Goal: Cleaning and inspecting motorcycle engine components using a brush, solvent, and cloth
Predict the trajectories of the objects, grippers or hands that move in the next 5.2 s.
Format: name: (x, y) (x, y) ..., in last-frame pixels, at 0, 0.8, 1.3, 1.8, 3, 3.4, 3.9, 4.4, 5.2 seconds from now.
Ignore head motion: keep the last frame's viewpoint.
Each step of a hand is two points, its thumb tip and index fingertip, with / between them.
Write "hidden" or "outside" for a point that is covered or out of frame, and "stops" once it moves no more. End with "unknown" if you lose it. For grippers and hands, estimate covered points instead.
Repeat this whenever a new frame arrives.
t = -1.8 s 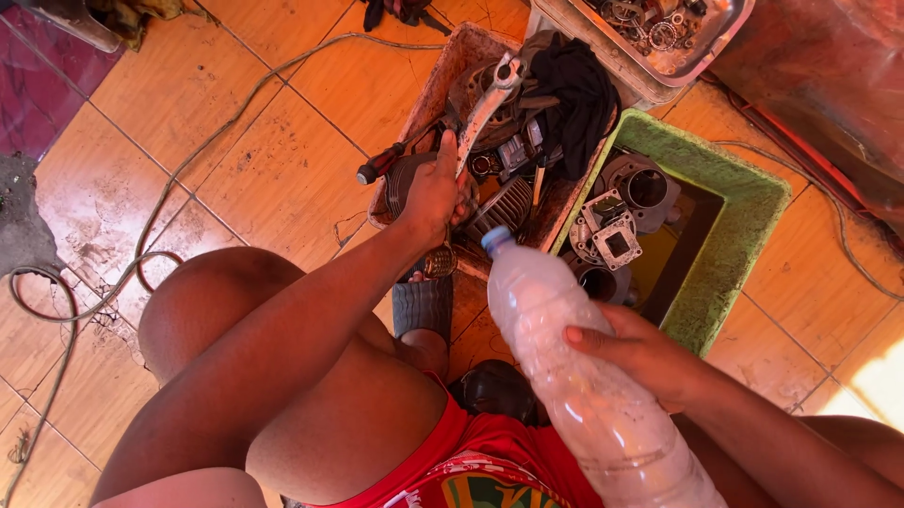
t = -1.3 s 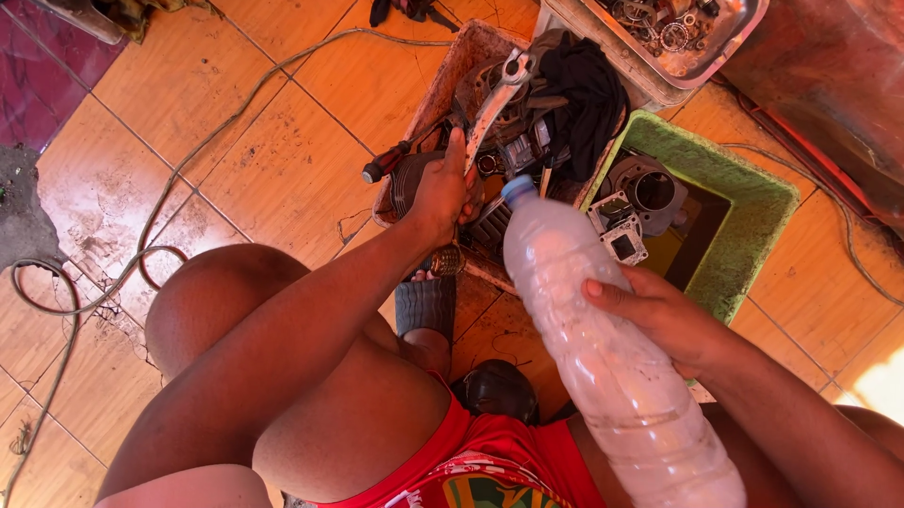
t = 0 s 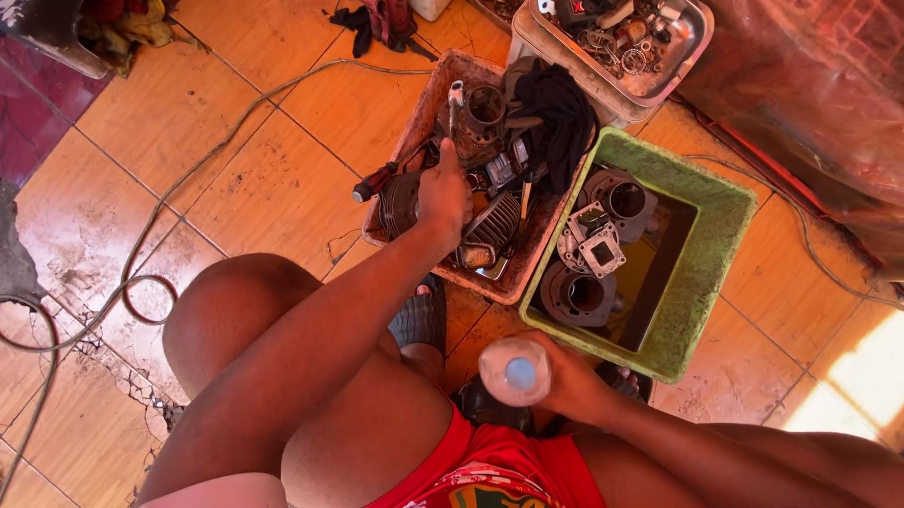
metal gear shift lever: (452, 158) (454, 185) (472, 176) (467, 173) (485, 170) (508, 171) (497, 166) (532, 132) (604, 111)
plastic bottle with blue cap: (514, 371) (532, 364) stops
dark cloth rag: (551, 113) (551, 113) (557, 94) (582, 44) (553, 91) stops
wooden paintbrush with black tip: (525, 198) (525, 198) (525, 198) (525, 198) (525, 198) (547, 197) (592, 195) (610, 360) (682, 356)
left hand: (446, 144)/(449, 187) (453, 171)/(465, 200) (469, 166)/(482, 195) (462, 169)/(476, 197) (480, 161)/(496, 186) (516, 172)/(519, 173) (515, 162)/(516, 161) (554, 133)/(561, 141) (634, 111)/(652, 122)
right hand: (511, 395)/(508, 343) (566, 358)/(550, 341) (547, 161)/(527, 150) (608, 58)/(627, 46) (539, 174)/(542, 179) (510, 187)/(525, 195) (592, 208)/(583, 190) (595, 370)/(569, 343) (663, 365)/(653, 333)

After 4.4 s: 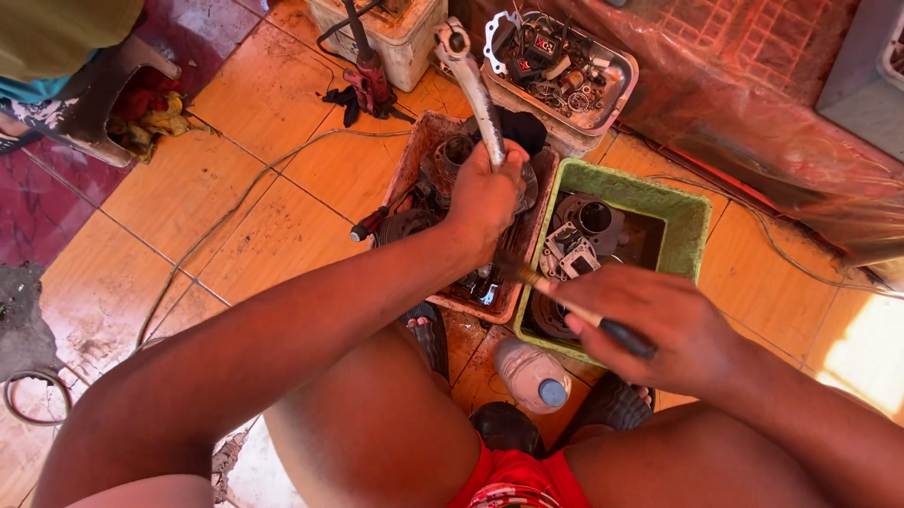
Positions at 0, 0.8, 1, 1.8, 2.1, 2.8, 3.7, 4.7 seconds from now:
metal gear shift lever: (496, 152) (548, 128) (533, 134) (510, 122) (498, 127) (533, 147) (523, 206) (521, 195)
wooden paintbrush with black tip: (572, 305) (627, 296) (621, 304) (623, 252) (613, 250) (607, 279) (593, 220) (641, 174)
left hand: (513, 151)/(520, 157) (571, 126)/(586, 132) (531, 111)/(570, 147) (527, 100)/(522, 154) (503, 100)/(513, 154) (537, 121)/(554, 154) (535, 178)/(551, 208) (536, 171)/(528, 210)
right hand: (564, 318)/(539, 297) (619, 309)/(605, 281) (612, 317)/(593, 289) (630, 265)/(613, 245) (616, 265)/(599, 248) (588, 288)/(577, 273) (591, 229)/(575, 218) (627, 174)/(620, 159)

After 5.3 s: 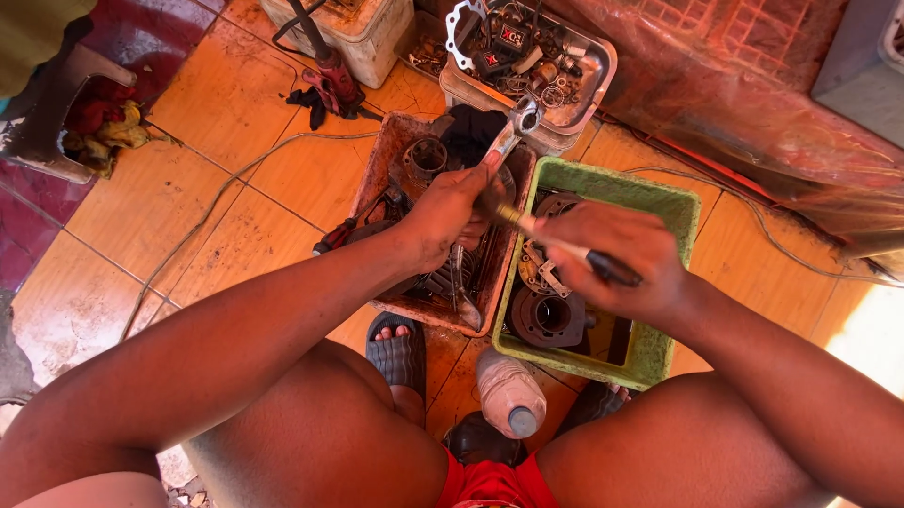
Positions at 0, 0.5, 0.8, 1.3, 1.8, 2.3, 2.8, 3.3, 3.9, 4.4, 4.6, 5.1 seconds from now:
metal gear shift lever: (483, 176) (476, 197) (471, 192) (484, 201) (468, 190) (463, 194) (472, 180) (500, 188) (517, 203) (518, 200) (513, 190) (512, 183)
wooden paintbrush with black tip: (558, 241) (599, 181) (589, 187) (562, 240) (555, 288) (527, 313) (548, 294) (573, 273) (675, 224) (634, 230) (677, 196) (666, 191)
left hand: (488, 157)/(497, 198) (486, 143)/(523, 195) (460, 131)/(523, 192) (482, 144)/(532, 214) (474, 125)/(480, 169) (454, 103)/(477, 145) (462, 92)/(476, 143) (518, 112)/(531, 176) (546, 140)/(561, 215) (534, 137)/(538, 211) (532, 125)/(548, 197) (519, 129)/(533, 196)
right hand: (548, 249)/(530, 237) (586, 194)/(577, 172) (578, 207)/(572, 188) (552, 260)/(538, 238) (542, 304)/(525, 288) (521, 320)/(516, 320) (538, 305)/(522, 295) (560, 291)/(539, 278) (672, 235)/(666, 216) (629, 237)/(621, 219) (671, 216)/(660, 197) (658, 205)/(652, 188)

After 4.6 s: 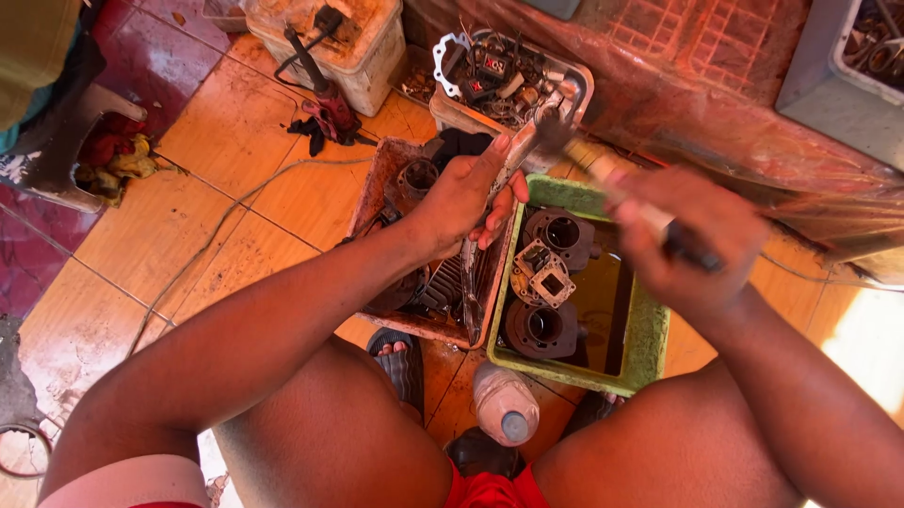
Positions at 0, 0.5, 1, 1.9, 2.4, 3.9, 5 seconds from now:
metal gear shift lever: (490, 198) (490, 193) (490, 209) (492, 223) (483, 271) (512, 284) (515, 279)
wooden paintbrush with black tip: (629, 193) (619, 189) (596, 223) (539, 301) (531, 331) (548, 331) (553, 322)
left hand: (503, 138)/(523, 204) (494, 143)/(510, 204) (498, 163)/(506, 215) (481, 154)/(495, 175) (477, 226)/(472, 223) (509, 273)/(499, 271) (507, 257)/(505, 249)
right hand: (623, 211)/(615, 195) (613, 202)/(608, 187) (584, 232)/(585, 219) (526, 306)/(516, 297) (523, 343)/(524, 331) (545, 338)/(534, 328) (553, 336)/(547, 326)

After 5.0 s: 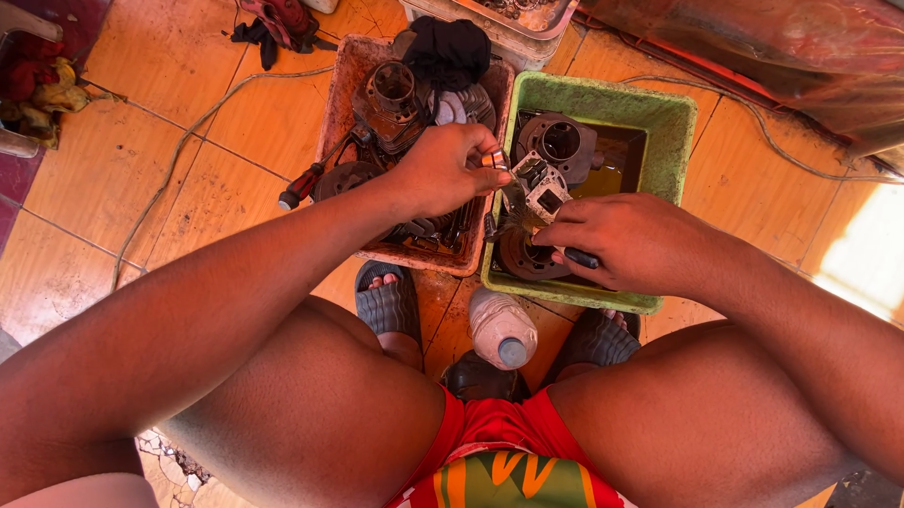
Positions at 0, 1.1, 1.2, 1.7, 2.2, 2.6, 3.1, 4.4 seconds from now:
wooden paintbrush with black tip: (554, 243) (542, 237) (534, 243) (540, 227) (540, 232) (516, 264) (543, 201) (530, 227)
right hand: (554, 258)/(547, 248) (542, 252)/(535, 241) (534, 256)/(526, 249) (542, 243)/(534, 230) (541, 247)/(534, 234) (513, 275)/(510, 263) (536, 217)/(533, 208) (534, 242)/(523, 232)

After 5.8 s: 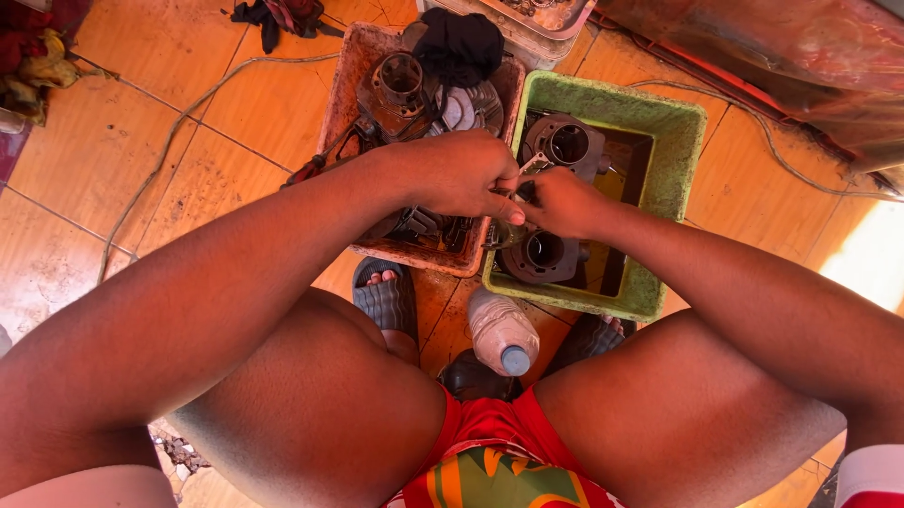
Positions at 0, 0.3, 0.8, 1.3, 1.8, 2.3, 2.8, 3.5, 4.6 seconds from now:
metal gear shift lever: (506, 230) (502, 233) (507, 226) (519, 211) (516, 217) (513, 217) (494, 223) (431, 216) (445, 216)
wooden paintbrush with black tip: (525, 195) (523, 190) (522, 167) (580, 130) (587, 121) (547, 168) (522, 189) (520, 211) (496, 175)
left hand: (522, 216)/(492, 210) (518, 216)/(489, 209) (518, 199)/(497, 198) (520, 187)/(510, 174) (527, 189)/(514, 174) (518, 193)/(510, 181) (493, 199)/(465, 214) (413, 193)/(397, 217) (460, 164)/(434, 208)
right hand: (512, 211)/(520, 210) (508, 203)/(522, 211) (510, 177)/(514, 194) (588, 102)/(574, 124) (596, 92)/(577, 113) (556, 183)/(549, 197) (518, 206)/(511, 209) (519, 217)/(513, 220) (493, 166)/(481, 177)

